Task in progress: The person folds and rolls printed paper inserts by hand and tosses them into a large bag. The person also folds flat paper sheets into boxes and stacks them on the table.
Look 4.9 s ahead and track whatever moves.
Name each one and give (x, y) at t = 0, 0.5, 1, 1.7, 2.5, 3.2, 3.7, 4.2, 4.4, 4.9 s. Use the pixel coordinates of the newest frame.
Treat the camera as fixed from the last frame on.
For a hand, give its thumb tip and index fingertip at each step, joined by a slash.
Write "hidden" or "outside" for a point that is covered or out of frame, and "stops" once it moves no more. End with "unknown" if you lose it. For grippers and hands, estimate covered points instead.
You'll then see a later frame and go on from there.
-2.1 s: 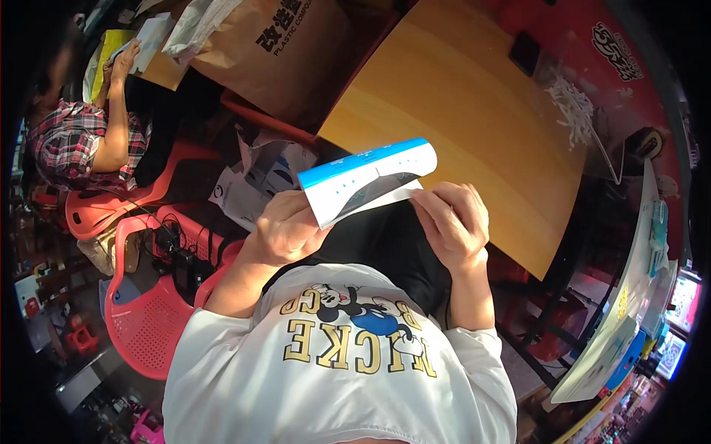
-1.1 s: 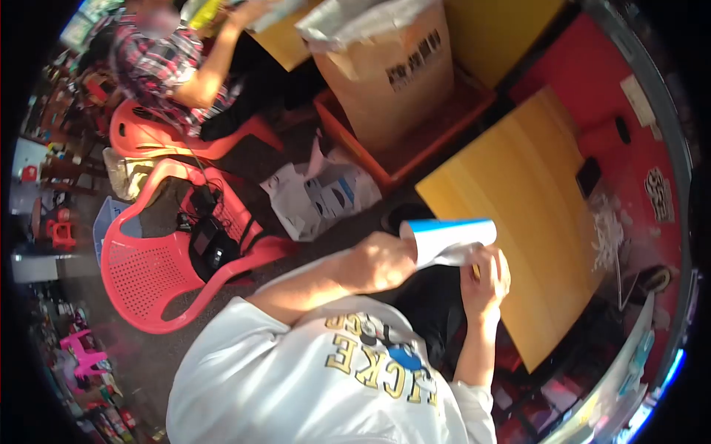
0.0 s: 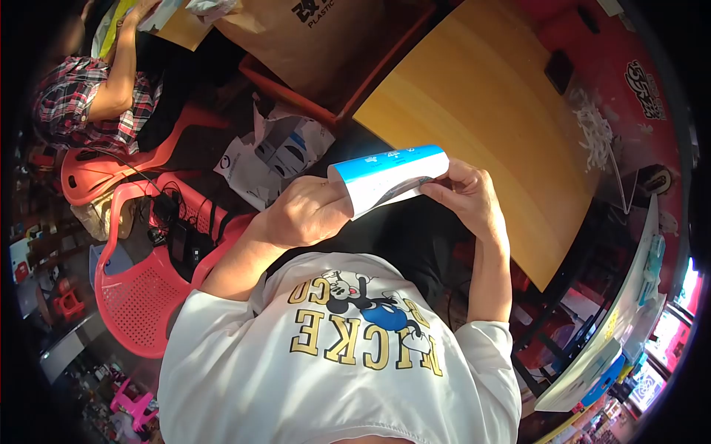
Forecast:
printed umbrella paper sleeve: (389, 179) (384, 175) (390, 169) (399, 189) (391, 193) (391, 183) (409, 161) (420, 153) (422, 161) (427, 170)
white adhesive backing strip: hidden hidden hidden hidden hidden (402, 243) (628, 99) hidden hidden hidden
left hand: (348, 200)/(362, 191) (348, 196)/(357, 190) (366, 202)/(369, 193) (367, 223)/(367, 223) (354, 218)/(359, 217) (349, 203)/(356, 200) (373, 172)/(385, 162) (380, 155)/(394, 148) (385, 164)/(400, 156) (395, 171)/(407, 165)
right hand: (425, 189)/(427, 184) (417, 186)/(420, 185) (433, 191)/(439, 186) (431, 202)/(437, 205) (425, 205)/(423, 194) (428, 273)/(424, 270) (643, 150)/(648, 150) (461, 193)/(479, 184) (465, 192)/(480, 187) (476, 185)/(482, 190)

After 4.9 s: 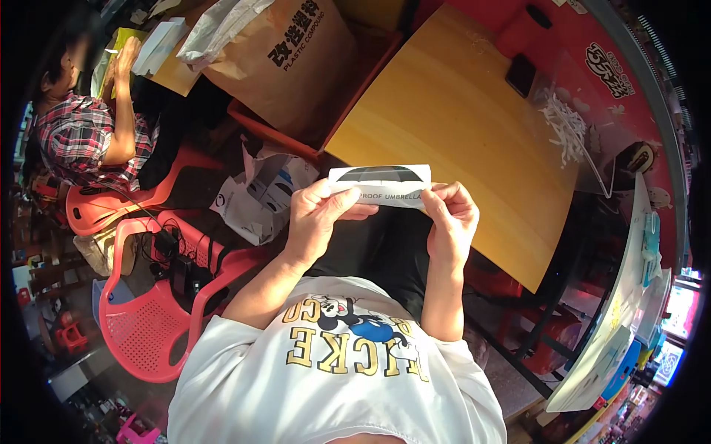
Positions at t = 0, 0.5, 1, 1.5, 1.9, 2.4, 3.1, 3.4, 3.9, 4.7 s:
printed umbrella paper sleeve: (380, 185) (380, 186) (378, 185) (355, 201) (173, 78) hidden hidden hidden hidden hidden
left hand: (351, 190)/(363, 184) (368, 200)/(364, 186) (368, 188)/(363, 184) (321, 199)/(323, 208) (155, 109)/(164, 104) (184, 41)/(183, 36) (280, 188)/(273, 178) (291, 177)/(287, 165) (268, 196)/(271, 181) (262, 203)/(267, 185)
right hand: (428, 193)/(434, 197) (403, 196)/(403, 198) (394, 193)/(400, 195) (386, 213)/(399, 234) (396, 210)/(382, 199) (454, 235)/(453, 226) (444, 240)/(442, 237) (447, 243)/(444, 239) (450, 242)/(451, 235) (420, 254)/(423, 243)

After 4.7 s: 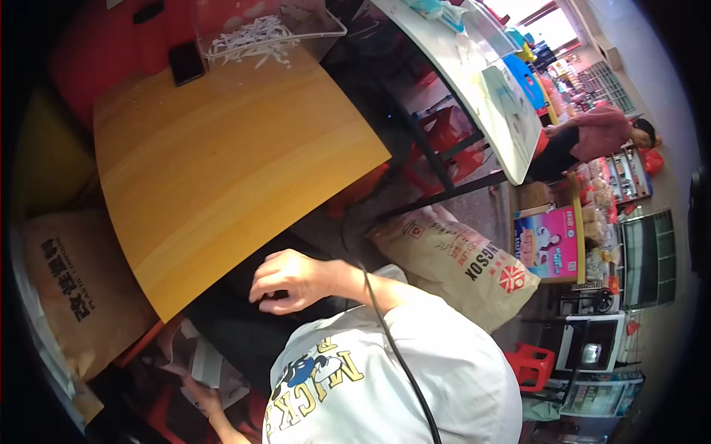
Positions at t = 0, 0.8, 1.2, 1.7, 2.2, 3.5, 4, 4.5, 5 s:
stack of printed umbrella sheets: (207, 364) (219, 393) (221, 353) (185, 355) (181, 371) (219, 393) (242, 418) (228, 415) (216, 418)
left hand: (206, 381)/(190, 371) (206, 430)/(175, 401) (227, 400)/(195, 368) (210, 395)/(186, 377) (205, 398)/(181, 394) (239, 414)/(213, 415) outside/(239, 426) (246, 443)/(220, 420) (198, 423)/(183, 391)
right hand: (273, 305)/(263, 298) (225, 380)/(187, 349) (239, 346)/(208, 332) (206, 328)/(182, 307) (192, 369)/(185, 370) (198, 344)/(196, 345) (185, 281)/(183, 272) (119, 239)/(99, 211) (246, 396)/(200, 361)

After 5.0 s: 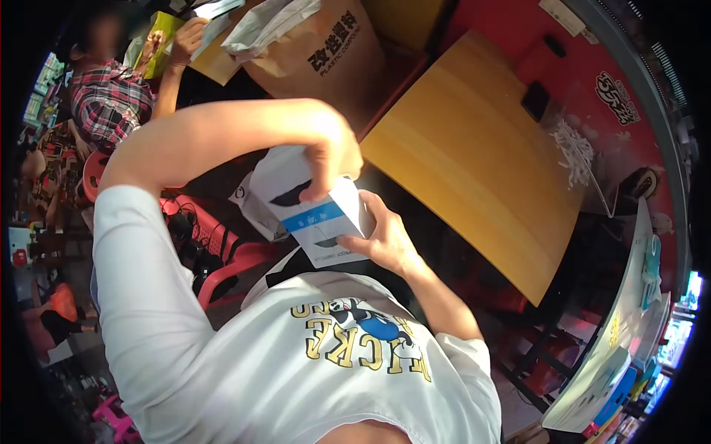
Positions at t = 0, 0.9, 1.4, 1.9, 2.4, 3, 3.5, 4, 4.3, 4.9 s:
stack of printed umbrella sheets: (313, 213) (424, 114) stops
printed umbrella paper sleeve: hidden hidden (425, 112) (418, 118) (440, 171) (442, 231) (432, 207) (421, 204) (417, 202) (412, 209)
left hand: (303, 192)/(324, 177) (408, 110)/(413, 105) (408, 112)/(414, 104) (338, 106)/(339, 99) (407, 172)/(412, 145) (423, 232)/(455, 224) (415, 229)/(436, 223) (390, 223)/(400, 219) (387, 223)/(398, 223) (392, 219)/(394, 221)
right hand: (345, 242)/(359, 194) (428, 130)/(423, 135) (413, 155)/(424, 134) (416, 160)/(420, 153) (493, 248)/(499, 232) (486, 251)/(489, 247) (463, 210)/(461, 208) (462, 210)/(466, 207) (455, 215)/(460, 215) (447, 216)/(451, 217)

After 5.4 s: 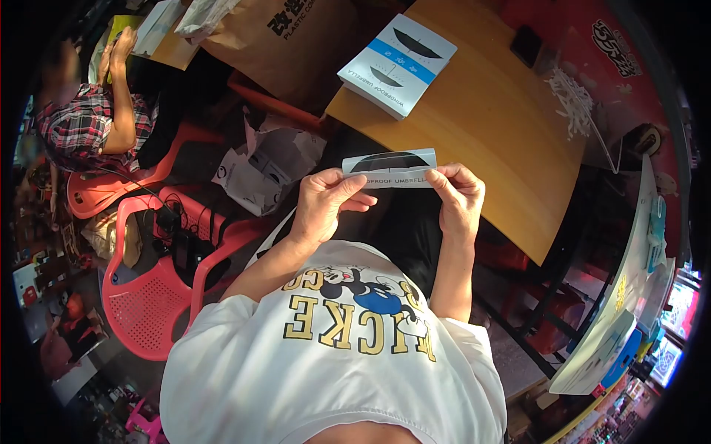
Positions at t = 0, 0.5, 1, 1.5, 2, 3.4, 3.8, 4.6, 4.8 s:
printed umbrella paper sleeve: (389, 169) (398, 171) (396, 172) (391, 171) (384, 173) (375, 169) (378, 171) (379, 178) (381, 182)
left hand: (359, 178)/(365, 184) (361, 177)/(371, 179) (358, 179)/(370, 182) (356, 177)/(366, 185) (353, 176)/(362, 184) (346, 196)/(344, 191) (347, 199)/(348, 192) (340, 198)/(348, 195) (343, 202)/(351, 199)
right hand: (429, 174)/(433, 174) (430, 173)/(435, 173) (430, 176)/(434, 176) (425, 174)/(429, 176) (411, 184)/(412, 171) (416, 182)/(417, 181) (415, 185)/(417, 184) (420, 187)/(423, 182) (414, 192)/(418, 186)

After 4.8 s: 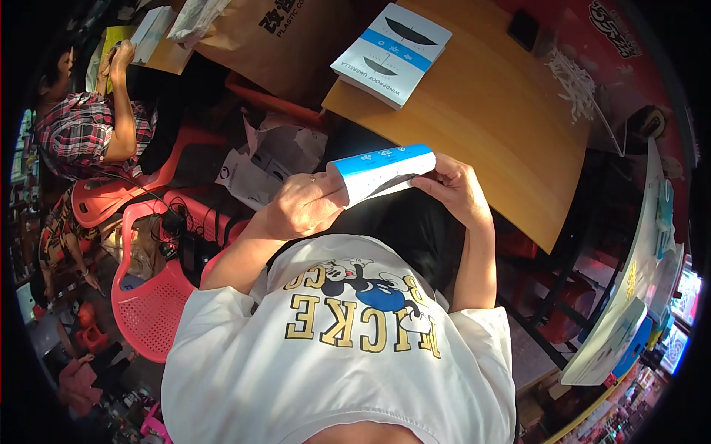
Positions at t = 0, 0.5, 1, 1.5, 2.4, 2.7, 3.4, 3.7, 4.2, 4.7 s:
right hand: (415, 182)/(418, 175) (411, 187)/(414, 183) (411, 186)/(410, 175) (405, 187)/(409, 187) (412, 184)/(416, 181) (409, 186)/(414, 186) (409, 187)/(416, 184) (406, 190)/(412, 186) (413, 182)/(417, 181) (404, 191)/(407, 187)

